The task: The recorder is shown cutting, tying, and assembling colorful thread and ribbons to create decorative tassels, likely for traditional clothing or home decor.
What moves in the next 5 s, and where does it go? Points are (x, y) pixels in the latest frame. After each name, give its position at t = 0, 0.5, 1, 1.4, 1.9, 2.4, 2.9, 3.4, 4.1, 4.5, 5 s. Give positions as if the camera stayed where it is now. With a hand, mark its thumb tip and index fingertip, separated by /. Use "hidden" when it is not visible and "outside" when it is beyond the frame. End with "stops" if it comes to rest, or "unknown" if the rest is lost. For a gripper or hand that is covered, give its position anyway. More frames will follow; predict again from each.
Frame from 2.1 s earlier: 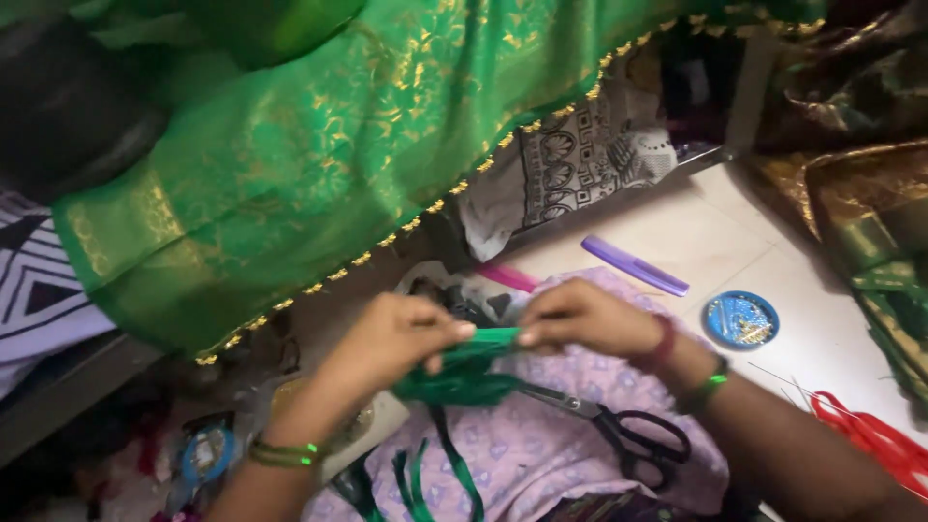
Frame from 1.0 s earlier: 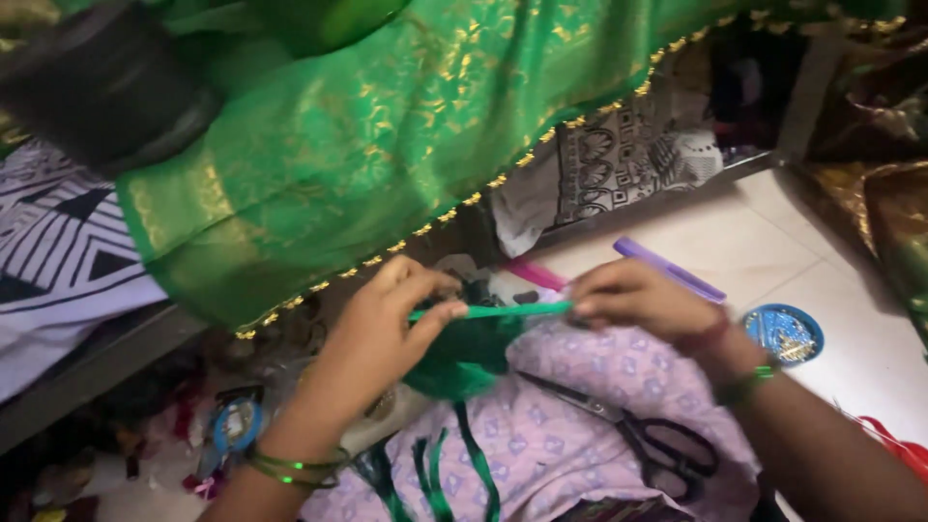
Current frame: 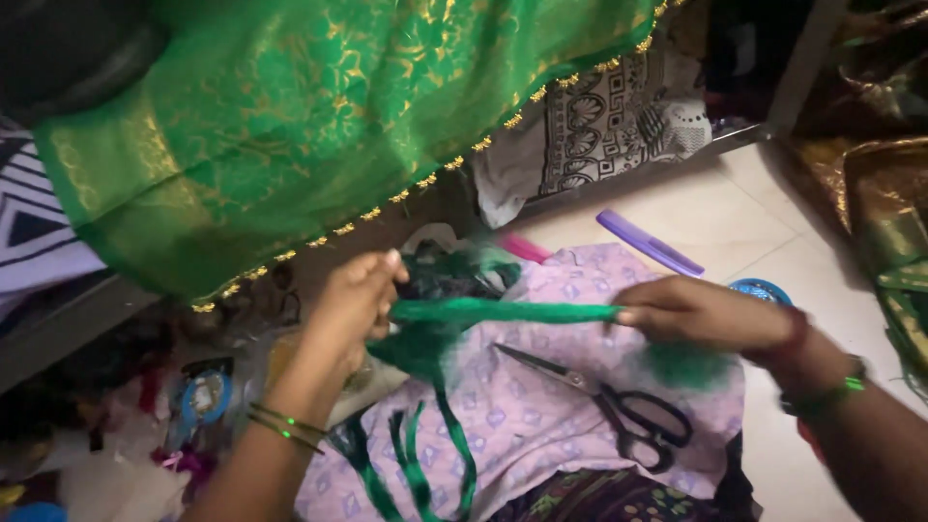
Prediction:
thick green thread bundle: (486, 313) (702, 286) outside (681, 250) (551, 329) (487, 295) (472, 320) (451, 318) (435, 344) (490, 304) (513, 310)
left hand: (391, 254)/(399, 279) (385, 244)/(384, 241) (606, 355)/(586, 356) (680, 345)/(662, 264) (572, 242)/(540, 276) (494, 214)/(468, 232) (491, 198)/(448, 170) (471, 226)/(464, 233) (483, 283)/(470, 272) (507, 248)/(491, 237) (537, 287)/(529, 265)

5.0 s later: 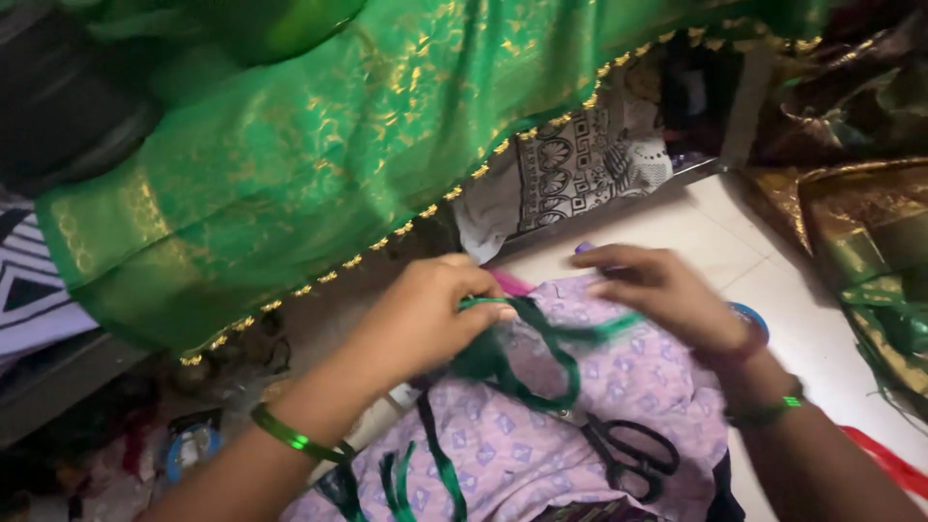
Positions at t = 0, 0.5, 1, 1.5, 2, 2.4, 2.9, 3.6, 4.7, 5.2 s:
thick green thread bundle: (486, 341) (478, 361) (501, 348) (461, 350) (511, 325) (508, 388) (469, 444) (497, 464) stops
thin green thread strand: hidden hidden hidden hidden hidden hidden (300, 354) (442, 334) (454, 377) (485, 369)
left hand: (507, 318)/(500, 298) (464, 342)/(459, 355) (524, 310)/(514, 316) (476, 320)/(480, 338) (511, 233)/(522, 252) (405, 362)/(411, 368) (259, 377)/(264, 373) (433, 336)/(448, 337) (551, 394)/(552, 381) (493, 375)/(489, 372)
right hand: (592, 296)/(570, 264) (636, 327)/(626, 333) (573, 318)/(552, 280) (669, 313)/(660, 322) (520, 305)/(516, 290) (637, 391)/(636, 404) (730, 513)/outside (529, 371)/(523, 352) (575, 390)/(573, 390) (626, 454)/(612, 428)

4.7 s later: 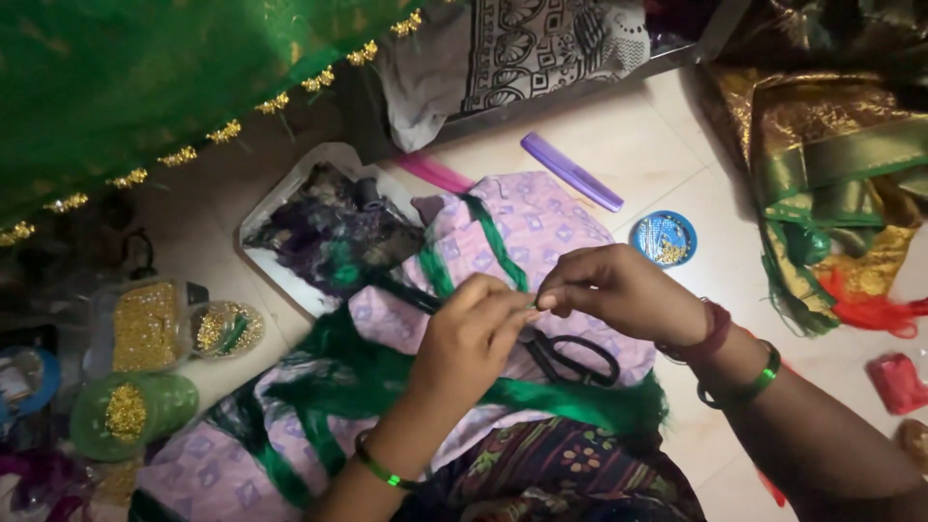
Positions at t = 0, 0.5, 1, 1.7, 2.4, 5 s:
black-handled scissors: (536, 342) (541, 337) (578, 313) (610, 331) (538, 332) (480, 357)
thin green thread strand: (399, 290) (439, 280) (438, 297) (424, 270) (420, 296) (415, 417)
left hand: (528, 313)/(529, 298) (449, 288)/(444, 284) (450, 292)/(439, 292) (412, 255)/(412, 257) (417, 273)/(417, 278) (518, 482)/(520, 455)
right hand: (546, 306)/(541, 304) (576, 364)/(563, 338) (624, 334)/(591, 306) (646, 377)/(641, 359) (577, 387)/(570, 368) (569, 247)/(557, 230)

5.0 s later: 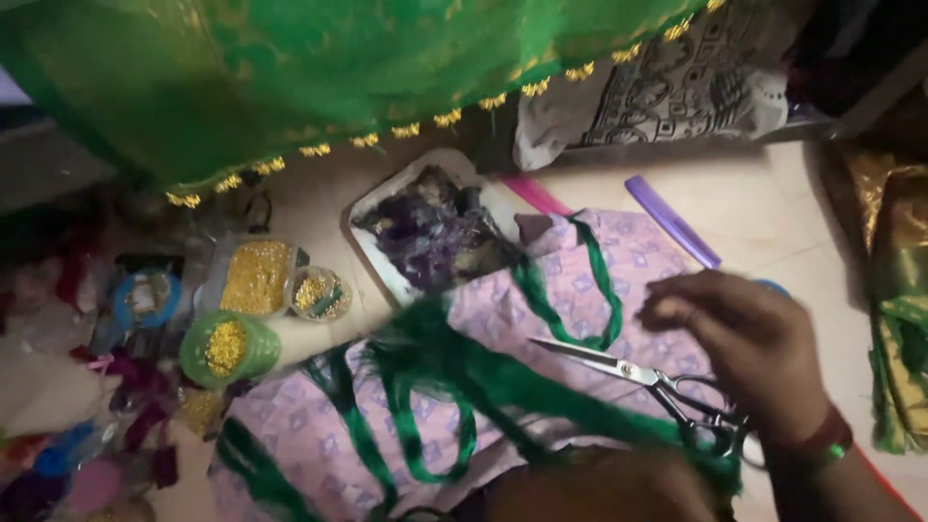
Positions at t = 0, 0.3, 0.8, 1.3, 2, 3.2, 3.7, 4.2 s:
thin green thread strand: (508, 428) (597, 353) (587, 358) (578, 359) (591, 359) (652, 293) (528, 293) (603, 302)
sewing needle: hidden hidden hidden (588, 356) (594, 386) hidden (579, 280) hidden
left hand: (600, 515)/(603, 490) (595, 352)/(600, 338) (580, 349)/(584, 338) (576, 346)/(575, 337) (582, 361)/(580, 354) (574, 389)/(571, 365) (547, 238)/(564, 239) (583, 346)/(579, 376)
right hand: (669, 308)/(659, 289) (625, 380)/(613, 362) (631, 383)/(628, 377) (600, 380)/(597, 364) (603, 380)/(601, 359) (771, 208)/(772, 202) (592, 290)/(610, 219) (715, 289)/(692, 277)

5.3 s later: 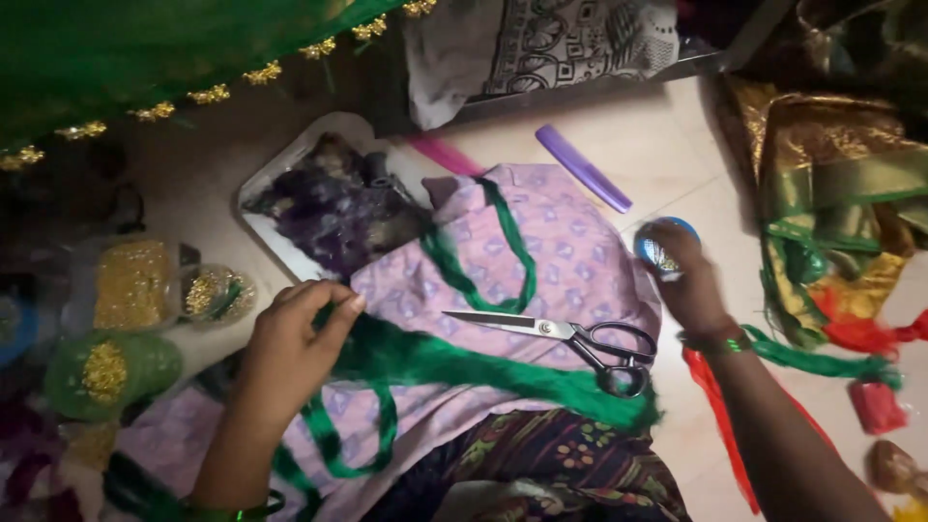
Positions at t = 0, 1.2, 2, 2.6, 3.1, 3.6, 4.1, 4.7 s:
black-handled scissors: (568, 332) (568, 332) (568, 332) (590, 338) (603, 320) (583, 315) (547, 313) (547, 313)
thin green thread strand: (508, 304) (510, 277) (447, 281) (477, 271) (463, 273) (453, 279) (457, 271) (450, 269)
left hand: (359, 302)/(350, 296) (442, 265)/(443, 220) (578, 278)/(586, 272) (494, 247)/(485, 251) (451, 221)/(450, 222) (446, 232)/(440, 236) stops
right hand: (641, 259)/(646, 233) (603, 273)/(594, 275) (585, 281)/(578, 288) (624, 369)/(602, 334) (641, 373)/(621, 363) (596, 374)/(606, 364) (648, 289)/(634, 267) (641, 240)/(655, 236)

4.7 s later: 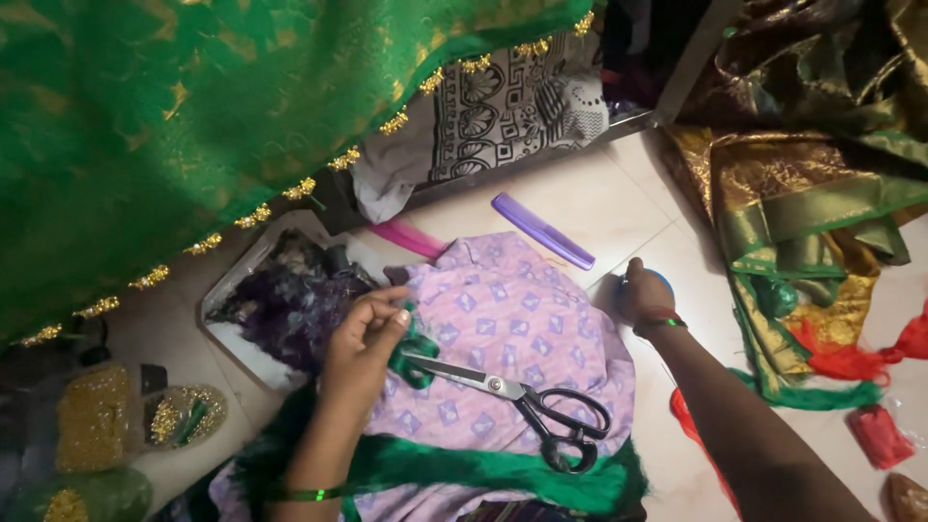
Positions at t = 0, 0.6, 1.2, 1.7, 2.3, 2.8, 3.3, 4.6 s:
thin green thread strand: (413, 352) (416, 361) (303, 331) (434, 361) (420, 355) (427, 364) (411, 373) (430, 371)
sewing needle: hidden hidden (468, 354) (464, 329) (440, 345) (441, 370) (440, 368) (452, 380)
left hand: (406, 320)/(404, 321) (440, 323)/(440, 321) (297, 329)/(292, 321) (427, 368)/(430, 364) (419, 366)/(415, 352) (425, 368)/(427, 360) (424, 370)/(428, 364) (438, 384)/(438, 376)
right hand: (620, 281)/(634, 276) (633, 277)/(631, 266) (469, 351)/(453, 331) (467, 368)/(451, 321) (457, 342)/(448, 342) (454, 391)/(453, 376) (448, 397)/(447, 381) (454, 358)/(440, 344)

